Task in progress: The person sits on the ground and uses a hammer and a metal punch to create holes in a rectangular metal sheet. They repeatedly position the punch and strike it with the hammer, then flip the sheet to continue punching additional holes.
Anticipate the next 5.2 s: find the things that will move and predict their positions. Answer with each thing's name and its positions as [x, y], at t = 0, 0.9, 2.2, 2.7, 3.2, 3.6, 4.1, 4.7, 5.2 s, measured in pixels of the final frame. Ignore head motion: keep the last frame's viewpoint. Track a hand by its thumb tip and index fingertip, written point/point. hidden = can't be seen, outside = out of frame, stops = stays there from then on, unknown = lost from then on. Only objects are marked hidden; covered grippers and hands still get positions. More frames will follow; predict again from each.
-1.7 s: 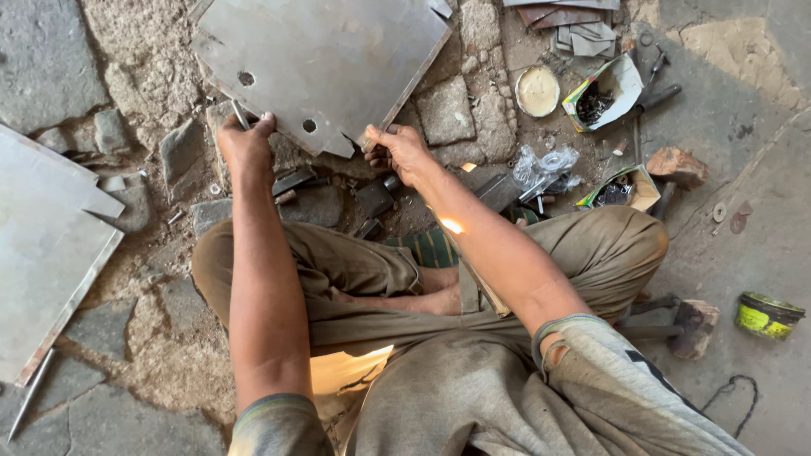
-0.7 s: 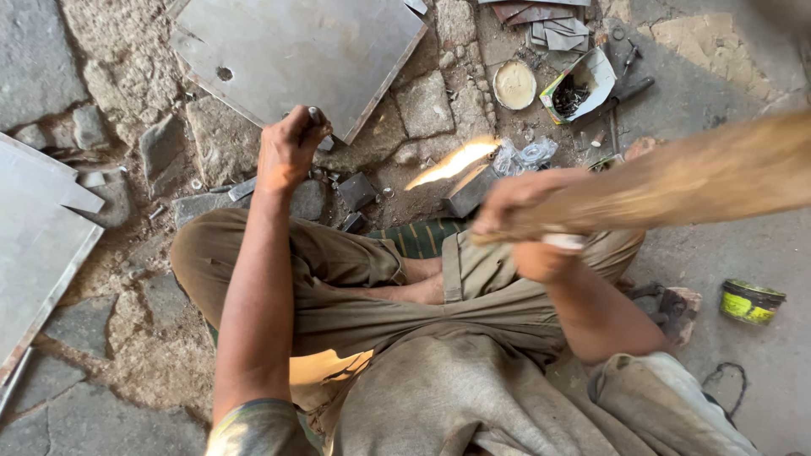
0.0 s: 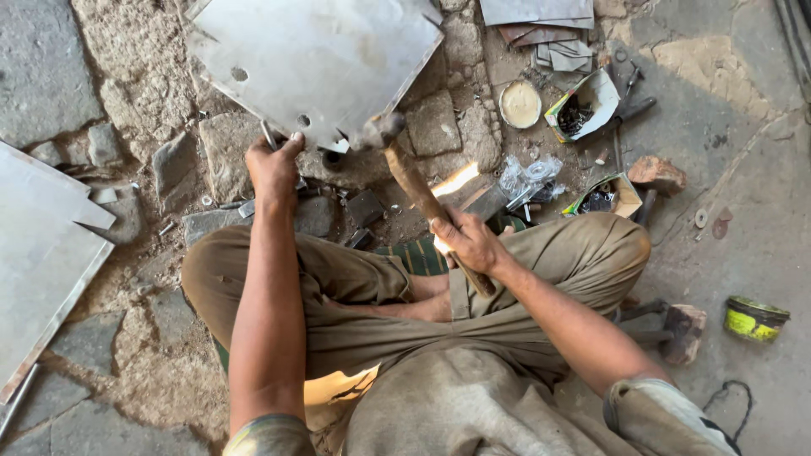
notched metal sheet with punched holes: [317, 51] [314, 67] [328, 48] [327, 55] [317, 31] [284, 21] [295, 44] [313, 56] [309, 68]
ball-peen hammer with wooden handle: [417, 187] [561, 167] [355, 124] [347, 124] [403, 153] [413, 190] stops
short steel punch: [269, 136] [318, 137] [281, 115] [280, 116] [209, 118] [284, 109] [252, 114] [241, 126] [236, 134]
left hand: [301, 141]/[296, 141] [332, 143]/[323, 135] [304, 118]/[282, 122] [304, 121]/[284, 129] [238, 101]/[209, 106] [307, 90]/[302, 99] [274, 112]/[266, 106] [276, 130]/[269, 127] [262, 140]/[258, 133]
right hand: [439, 222]/[435, 228] [495, 254]/[473, 232] [411, 181]/[417, 191] [406, 181]/[413, 189] [441, 180]/[441, 182] [446, 165]/[462, 161] [370, 77]/[377, 72] [371, 123]/[368, 120] [370, 134]/[371, 134]

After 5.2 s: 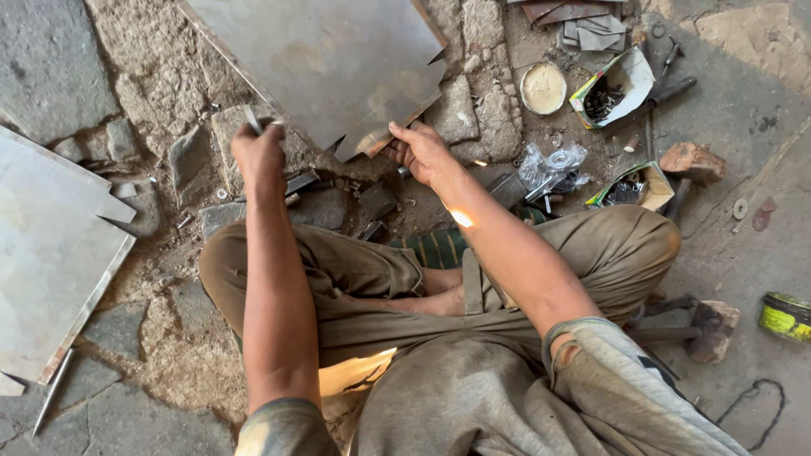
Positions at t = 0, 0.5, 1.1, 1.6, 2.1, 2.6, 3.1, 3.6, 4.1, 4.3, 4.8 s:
notched metal sheet with punched holes: [323, 53] [318, 48] [318, 48] [318, 48] [335, 25] [354, 33] [305, 36] [275, 28] [326, 56] [322, 53] [318, 47]
ball-peen hammer with wooden handle: [408, 171] [455, 214] [493, 162] [441, 164] [435, 157] [403, 134] [441, 165] [450, 224] [450, 224] [450, 224] [446, 212]
short steel punch: [253, 122] [292, 117] [338, 117] [331, 118] [274, 89] [296, 96] [207, 108] [268, 117] [262, 127] [230, 123] [307, 116]
left hand: [279, 127]/[275, 119] [299, 108]/[293, 107] [344, 125]/[338, 118] [345, 127]/[342, 122] [310, 101]/[300, 98] [322, 101]/[306, 102] [242, 106]/[228, 99] [293, 121]/[273, 118] [290, 135]/[275, 129] [260, 127]/[254, 118] [316, 109]/[306, 112]
right hand: [386, 119]/[388, 119] [423, 165]/[434, 145] [495, 216]/[487, 203] [459, 195]/[464, 203] [461, 204]/[456, 206] [427, 168]/[431, 174] [455, 189]/[452, 210] [406, 93]/[411, 102] [383, 115]/[386, 117] [377, 111]/[381, 113] [440, 217]/[438, 215]

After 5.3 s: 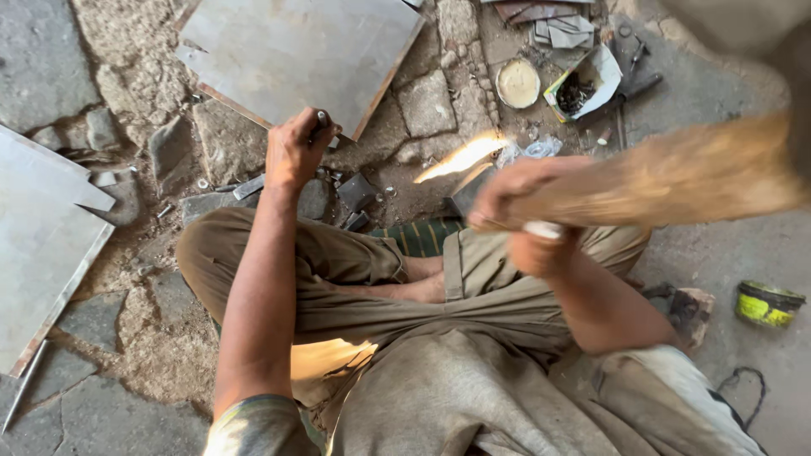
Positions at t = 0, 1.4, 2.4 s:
notched metal sheet with punched holes: [302, 51] [321, 36] outside
ball-peen hammer with wooden handle: [684, 171] [396, 144] [453, 193]
short steel punch: [319, 122] [278, 108] [255, 57]
left hand: [332, 126]/[319, 122] [304, 113]/[285, 115] [277, 29]/[264, 24]
right hand: [499, 214]/[491, 191] [414, 170]/[422, 176] [451, 173]/[461, 184]

